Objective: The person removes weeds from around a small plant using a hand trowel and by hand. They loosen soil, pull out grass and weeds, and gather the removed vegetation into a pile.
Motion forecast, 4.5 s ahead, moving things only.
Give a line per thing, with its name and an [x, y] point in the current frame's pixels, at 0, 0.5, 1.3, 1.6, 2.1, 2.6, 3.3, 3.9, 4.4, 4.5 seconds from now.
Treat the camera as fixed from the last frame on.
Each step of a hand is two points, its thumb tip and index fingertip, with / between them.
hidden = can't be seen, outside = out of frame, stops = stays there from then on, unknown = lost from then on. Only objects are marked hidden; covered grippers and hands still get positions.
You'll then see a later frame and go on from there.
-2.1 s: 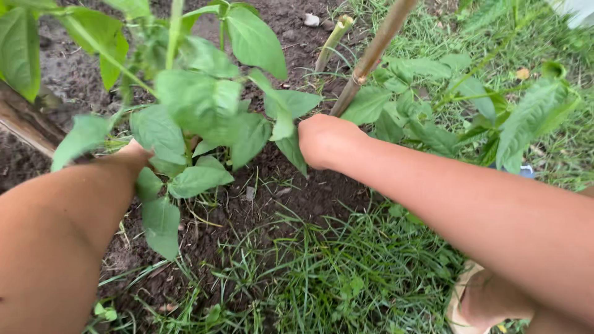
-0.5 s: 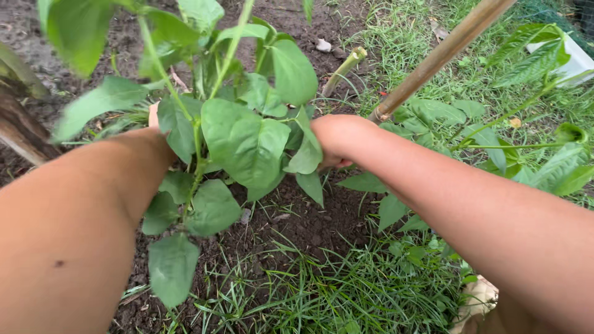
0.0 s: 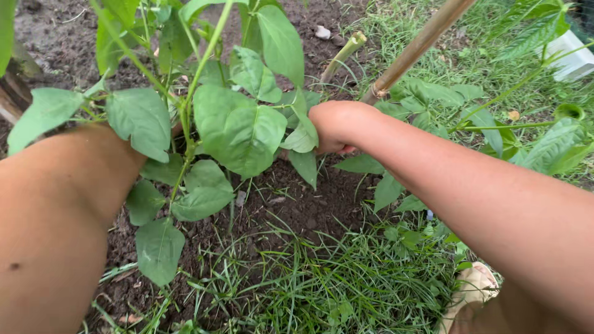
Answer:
hand trowel with pale green handle: hidden hidden hidden hidden [308, 148] [311, 135] [334, 122] [326, 126] [335, 127] [333, 127]
bunch of grass and weeds with roots: hidden hidden hidden hidden [171, 117] [78, 202] [270, 167] [263, 196] [261, 168] [254, 159]
left hand: [189, 120]/[188, 117] [175, 152]/[177, 147] [177, 118]/[175, 115] [164, 124]/[163, 118] [142, 129]/[139, 125] [35, 236]/[31, 232] [238, 139]/[236, 126] [223, 201]/[226, 194] [230, 153]/[227, 149] [219, 144]/[215, 144]
right hand: [318, 155]/[344, 151] [354, 155]/[357, 156] [359, 148]/[358, 151] [363, 146]/[354, 152] [357, 149]/[361, 151] [330, 146]/[353, 148] [355, 133]/[366, 139] [342, 131]/[361, 138] [349, 137]/[363, 142] [348, 140]/[363, 145]

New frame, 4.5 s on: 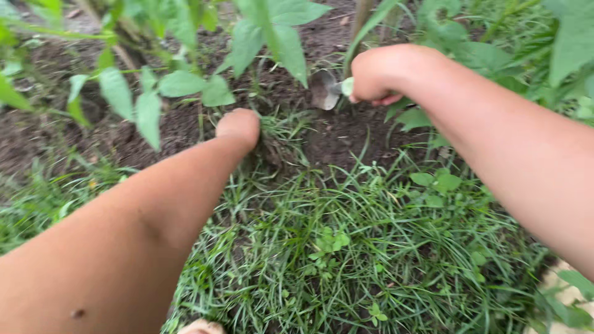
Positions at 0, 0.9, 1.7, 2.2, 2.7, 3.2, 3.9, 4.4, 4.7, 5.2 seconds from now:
hand trowel with pale green handle: [335, 89] [331, 93] [328, 88] [332, 91] [324, 87] [300, 97] [307, 105] [295, 107] [288, 117] [488, 157]
bunch of grass and weeds with roots: [280, 137] [300, 120] [279, 114] [270, 132] [267, 129] [230, 212] [257, 163] [279, 205] [260, 215] [333, 211]
left hand: [248, 123]/[247, 124] [280, 94]/[278, 96] [255, 99]/[252, 98] [257, 106]/[256, 108] [256, 102]/[253, 101] [191, 218]/[204, 207] [231, 138]/[230, 140] [251, 207]/[253, 198] [216, 226]/[224, 206] [307, 196]/[311, 188]
right hand: [351, 101]/[370, 105] [346, 103]/[369, 102] [345, 102]/[370, 102] [346, 102]/[359, 107] [341, 102]/[368, 105] [320, 97]/[349, 98] [333, 104]/[355, 100] [332, 101]/[336, 96] [331, 118]/[331, 115] [579, 153]/[512, 136]

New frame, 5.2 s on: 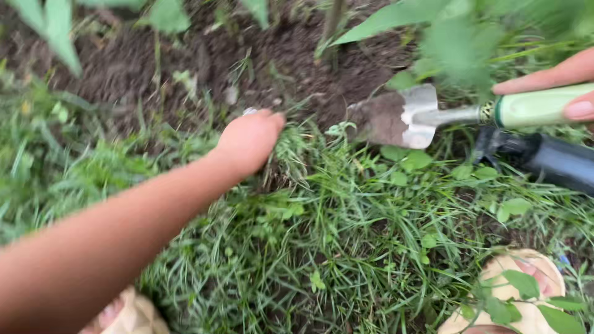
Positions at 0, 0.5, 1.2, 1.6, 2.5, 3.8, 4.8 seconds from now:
hand trowel with pale green handle: [455, 115] [355, 166] [347, 169] [370, 169] [544, 118] [560, 50] [533, 45]
bunch of grass and weeds with roots: [291, 156] [291, 147] [276, 134] [269, 105] [393, 171] [400, 125] [367, 118]
left hand: [266, 136]/[272, 128] [270, 134]/[273, 124] [271, 137]/[274, 123] [270, 115]/[277, 105] [370, 156]/[383, 145] [385, 96]/[380, 89] [357, 89]/[351, 89]
right hand: [544, 118]/[484, 94] [401, 191]/[381, 166] [396, 207]/[378, 174] [423, 234]/[420, 196] [557, 180]/[562, 132] [575, 75]/[572, 75] [546, 65]/[533, 77]

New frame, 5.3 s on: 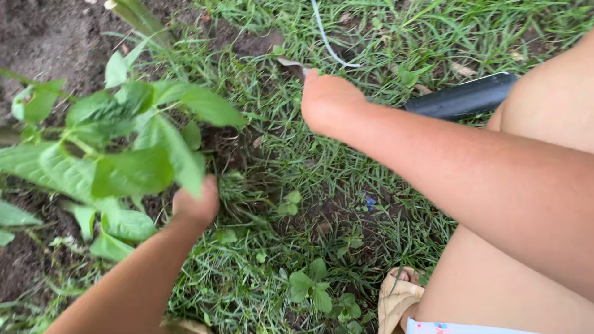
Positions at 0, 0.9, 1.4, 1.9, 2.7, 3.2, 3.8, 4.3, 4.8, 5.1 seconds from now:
hand trowel with pale green handle: [297, 69] [294, 75] [293, 73] [289, 78] [308, 79] [307, 76] [297, 53] [278, 62] stops
bunch of grass and weeds with roots: [239, 197] [245, 187] [260, 187] [246, 136] [267, 139] [267, 117] [252, 152] [254, 140] [262, 132] [241, 110]
left hand: [211, 189]/[209, 192] [216, 158]/[200, 153] [233, 165]/[216, 161] [215, 127]/[214, 126] [234, 125]/[234, 125] [232, 118]/[232, 115] [222, 153]/[222, 152] [225, 127]/[224, 126] [228, 118]/[231, 120] [209, 82]/[208, 71]
right hand: [319, 101]/[321, 79] [319, 124]/[320, 93] [316, 115]/[316, 92] [315, 107]/[315, 92] [333, 105]/[336, 101] [330, 98]/[333, 93] [331, 69]/[328, 64] [319, 81]/[321, 79] [318, 82]/[322, 84] [317, 82]/[319, 80]

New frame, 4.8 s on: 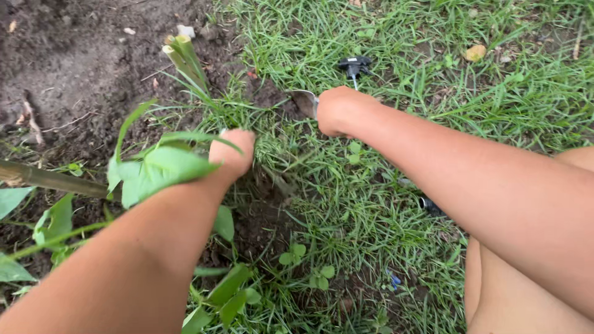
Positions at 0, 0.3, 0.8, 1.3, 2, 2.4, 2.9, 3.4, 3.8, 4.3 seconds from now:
bunch of grass and weeds with roots: [273, 162] [251, 138] [253, 134] [316, 171] [269, 147] [265, 131] [272, 136] [263, 131] [252, 110] [251, 103]
left hand: [242, 146]/[243, 147] [226, 108]/[225, 96] [228, 121]/[226, 122] [286, 178]/[283, 168] [243, 130]/[242, 132] [249, 133]/[242, 132] [249, 119]/[249, 115] [242, 110]/[240, 111] [224, 112]/[219, 111] [225, 107]/[220, 105]
right hand: [347, 130]/[348, 131] [349, 130]/[347, 127] [340, 131]/[338, 127] [336, 132]/[338, 138] [329, 138]/[330, 126] [331, 136]/[330, 118] [322, 141]/[321, 120] [326, 138]/[324, 126] [328, 137]/[324, 123] [320, 135]/[320, 118]

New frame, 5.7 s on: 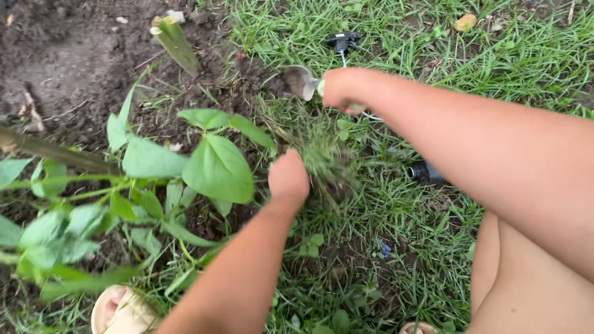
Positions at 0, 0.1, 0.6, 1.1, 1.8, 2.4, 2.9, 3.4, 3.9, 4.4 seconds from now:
hand trowel with pale green handle: [307, 84] [311, 89] [334, 82] [329, 67] [337, 128] [317, 254] outside [278, 235] [306, 210] [287, 240]
bunch of grass and weeds with roots: [327, 165] [327, 190] [302, 130] [363, 167] [355, 180] outside outside hidden hidden hidden
left hand: [294, 164]/[294, 163] [290, 190]/[288, 184] [274, 136]/[269, 129] [338, 182]/[323, 178] [337, 202]/[331, 189] outside outside [290, 281]/[287, 266] [263, 242]/[261, 241] [246, 263]/[246, 268]
right hand: [327, 107]/[325, 109] [333, 102]/[332, 106] [361, 96]/[359, 95] [364, 78]/[354, 72] [360, 123]/[365, 122] [356, 252]/[317, 234] outside/[220, 324] [301, 246]/[274, 216] [356, 193]/[355, 193] [340, 233]/[331, 230]

